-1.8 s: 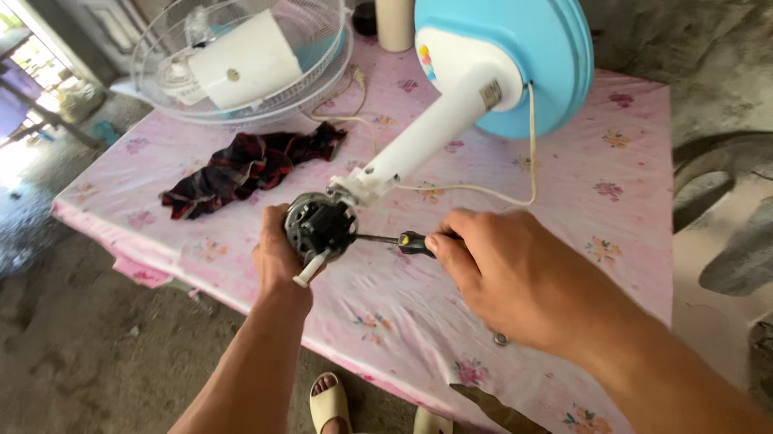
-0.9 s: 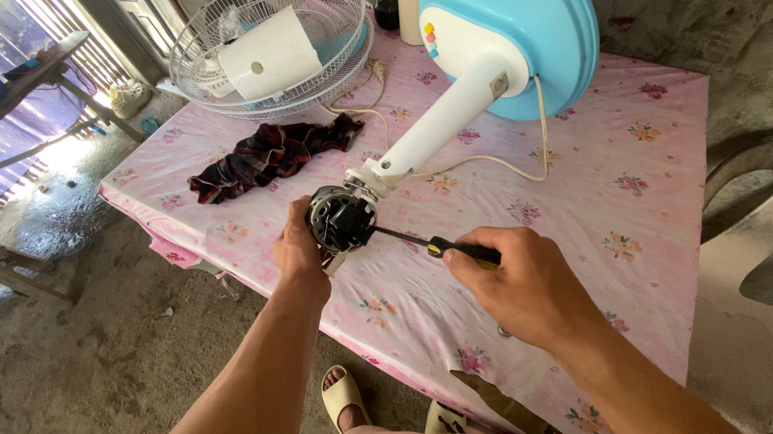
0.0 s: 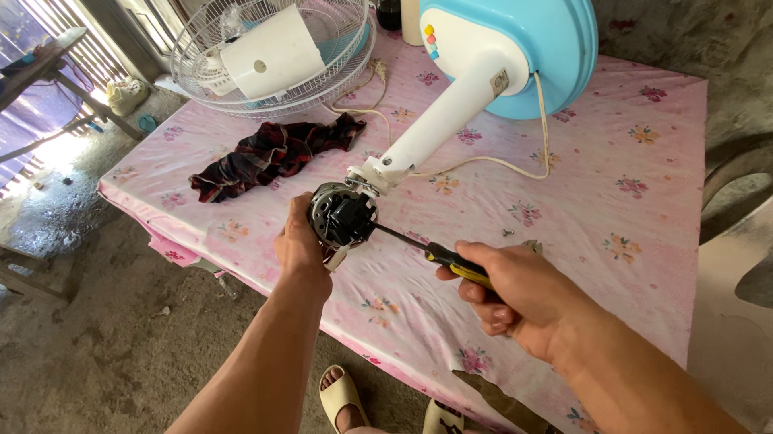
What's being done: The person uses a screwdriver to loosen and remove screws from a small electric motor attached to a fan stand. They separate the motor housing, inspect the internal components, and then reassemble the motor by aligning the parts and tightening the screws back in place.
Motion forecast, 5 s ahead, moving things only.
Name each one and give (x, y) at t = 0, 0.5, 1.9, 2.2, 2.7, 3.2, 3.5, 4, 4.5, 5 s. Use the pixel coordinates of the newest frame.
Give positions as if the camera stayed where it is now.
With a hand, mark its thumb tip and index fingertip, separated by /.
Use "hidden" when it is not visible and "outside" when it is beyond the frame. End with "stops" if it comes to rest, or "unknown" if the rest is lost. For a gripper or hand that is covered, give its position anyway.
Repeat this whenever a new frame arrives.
black and yellow screwdriver: (444, 257) (437, 239) (413, 249) (430, 247) hidden hidden hidden (432, 275) stops
right hand: (463, 246)/(447, 279) (451, 240)/(461, 231) (417, 237)/(445, 230) (426, 255)/(433, 242) (403, 217)/(407, 206) (372, 226)/(371, 215) (368, 234)/(372, 223) (371, 235)/(374, 230) (372, 229)/(372, 218) (374, 223)/(378, 217)

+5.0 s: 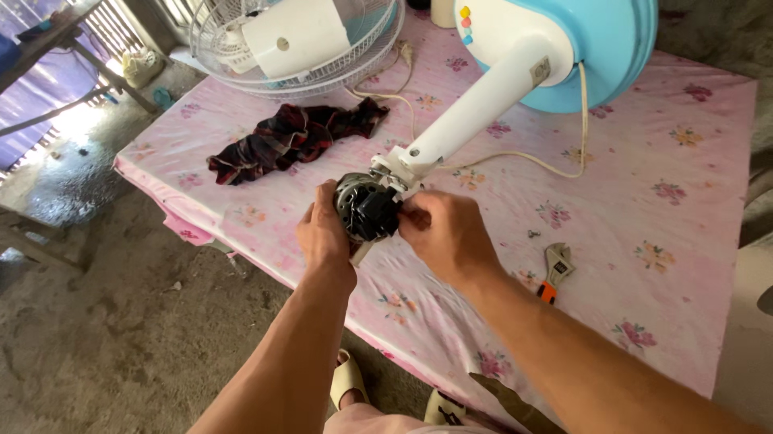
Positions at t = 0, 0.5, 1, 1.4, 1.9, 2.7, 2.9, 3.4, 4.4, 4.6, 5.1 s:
metal fan motor on white and blue stand: (359, 199) (359, 202) (360, 203) (358, 205) (374, 206) (383, 201) stops
black plastic gearbox with white knob: (376, 212) (377, 217) (377, 220) (375, 220) (389, 224) (401, 219) (406, 223) (405, 220) stops
left hand: (328, 182)/(343, 191) (328, 184)/(347, 198) (329, 184)/(346, 197) (327, 185)/(343, 197) (352, 177)/(360, 196) (359, 173)/(371, 193) (365, 172)/(373, 196) (366, 163)/(370, 189) (361, 170)/(374, 189) stops
right hand: (403, 216)/(406, 210) (400, 224)/(402, 220) (400, 230)/(413, 228) (412, 222)/(413, 222) (405, 226)/(403, 228) (419, 220)/(413, 216) (422, 220)/(418, 217) (425, 221)/(423, 219) (426, 231)/(421, 222) (428, 227)/(430, 214) (427, 234)/(418, 214)

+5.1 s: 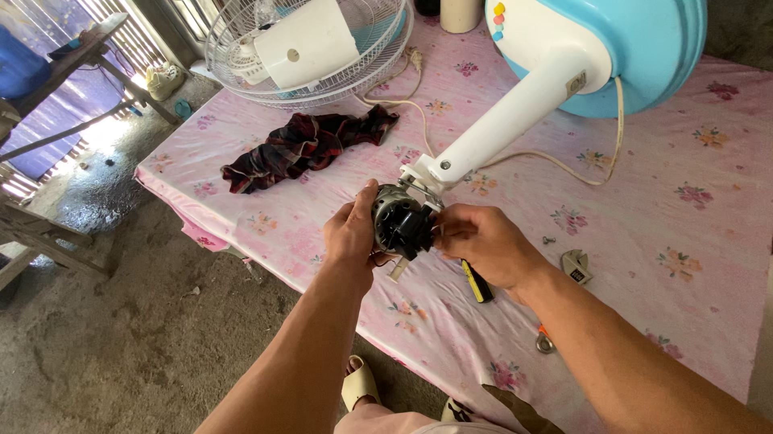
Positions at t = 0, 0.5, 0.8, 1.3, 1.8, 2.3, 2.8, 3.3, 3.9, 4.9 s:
metal fan motor on white and blue stand: (393, 211) (396, 223) (386, 224) (381, 219) (386, 217) (396, 223) (402, 220) (399, 220) (389, 214) (363, 194)
black plastic gearbox with white knob: (412, 230) (430, 246) (429, 255) (431, 255) (437, 253) (443, 259) (443, 254) (436, 249) (427, 243) (412, 235)
left hand: (371, 183)/(381, 201) (390, 191)/(388, 208) (384, 190)/(384, 205) (395, 189)/(388, 201) (407, 185)/(389, 198) (408, 189)/(393, 205) (410, 185)/(393, 199) (396, 186)/(396, 203) (391, 187)/(385, 201) (377, 174)/(373, 182)
right hand: (438, 248)/(428, 227) (409, 238)/(426, 224) (417, 241)/(427, 228) (432, 241)/(430, 236) (443, 241)/(439, 234) (456, 243)/(446, 244) (448, 244)/(459, 238) (426, 245)/(450, 236) (421, 241)/(425, 237) (407, 233)/(413, 232)

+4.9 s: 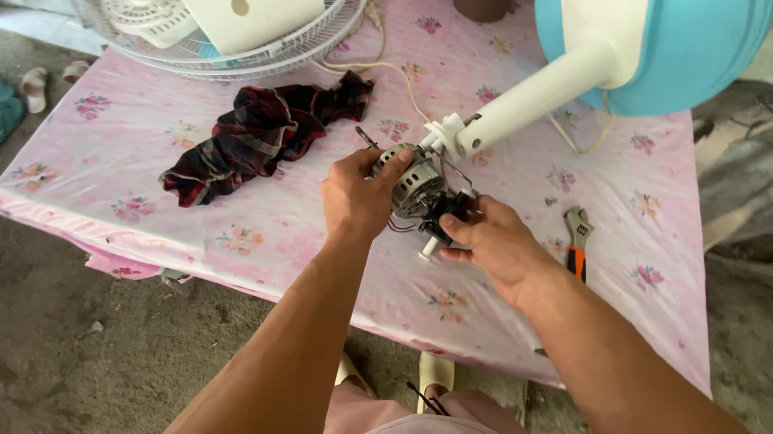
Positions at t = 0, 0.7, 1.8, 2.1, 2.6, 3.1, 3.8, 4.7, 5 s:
metal fan motor on white and blue stand: (412, 182) (396, 184) (396, 184) (396, 184) (396, 184) (404, 183) (418, 171) (424, 170) (425, 167)
black plastic gearbox with white knob: (448, 217) (443, 220) (451, 219) (457, 217) (448, 226) (445, 230) (451, 221) (472, 218) (470, 217)
left hand: (407, 153)/(388, 162) (398, 219)/(392, 218) (347, 224)/(347, 230) (341, 223)/(344, 226) (351, 200)/(356, 196) (388, 208)/(371, 190) (402, 195)/(390, 185) (401, 184)/(394, 174) (403, 183)/(395, 173)
right hand: (446, 217)/(445, 213) (454, 218)/(439, 211) (465, 217)/(454, 209) (461, 215)/(465, 207) (462, 229)/(454, 220) (462, 235)/(452, 219) (450, 212)/(451, 216) (478, 213)/(474, 201) (487, 228)/(472, 205)

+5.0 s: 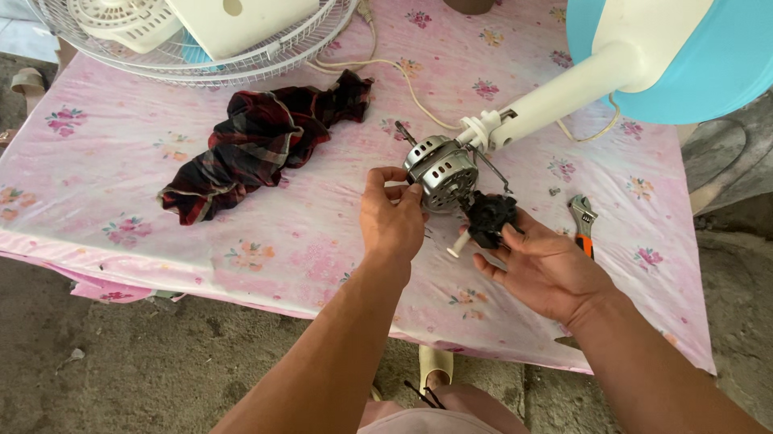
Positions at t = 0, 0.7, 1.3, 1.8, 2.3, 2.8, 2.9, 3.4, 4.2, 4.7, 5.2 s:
metal fan motor on white and blue stand: (441, 171) (441, 170) (442, 173) (439, 171) (444, 175) (450, 178) (452, 179) (464, 181) (464, 181) (464, 181) (457, 178)
black plastic gearbox with white knob: (489, 219) (485, 223) (486, 230) (483, 232) (485, 235) (492, 232) (493, 232) (494, 233) (478, 235) (478, 237) (486, 242)
red and black plaid cloth: (263, 139) (263, 139) (263, 139) (263, 139) (263, 139) (263, 139) (263, 139) (263, 139) (263, 139) (346, 181) (334, 188)
left hand: (417, 189)/(407, 179) (417, 187)/(406, 176) (447, 212)/(442, 211) (453, 211)/(450, 209) (459, 197)/(467, 209) (450, 206)/(465, 212) (453, 204)/(463, 214) (427, 202)/(448, 209) (288, 153)/(278, 161) (441, 204)/(450, 210) (461, 206)/(429, 209)
right hand: (508, 230)/(489, 207) (501, 203)/(485, 201) (507, 218)/(498, 224) (506, 219)/(489, 217) (508, 226)/(486, 222) (519, 222)/(492, 217) (518, 223)/(491, 218) (517, 224)/(494, 216) (496, 225)/(485, 225) (488, 228)/(479, 226) (492, 232)/(481, 228)

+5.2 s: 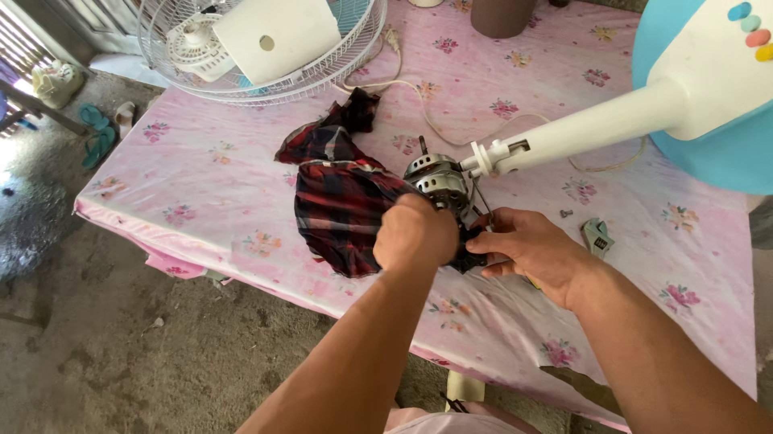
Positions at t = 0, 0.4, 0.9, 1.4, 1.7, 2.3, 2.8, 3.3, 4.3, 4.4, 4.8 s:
black plastic gearbox with white knob: (469, 250) (466, 249) (465, 243) (464, 238) (469, 243) (470, 238) (465, 233) (464, 238) (464, 234) (465, 235) (465, 224)
red and black plaid cloth: (342, 190) (352, 192) (355, 192) (359, 183) (364, 187) (364, 190) (348, 171) (326, 172) stops
left hand: (447, 213)/(421, 214) (438, 197)/(420, 215) (443, 199)/(435, 220) (446, 208)/(438, 215) (461, 201)/(421, 211) (436, 203)/(425, 216) (319, 177)/(324, 178) (394, 175)/(381, 169) (437, 234)/(440, 225) (439, 243)/(441, 224) (456, 249)/(448, 227)
right hand: (472, 240)/(468, 236) (474, 239)/(473, 237) (474, 235)/(475, 230) (475, 231)/(476, 229) (474, 230)/(476, 230) (477, 228)/(478, 227) (482, 226)/(481, 223) (483, 229)/(478, 220) (495, 235)/(481, 221) (496, 232)/(480, 226) (500, 223)/(482, 226)

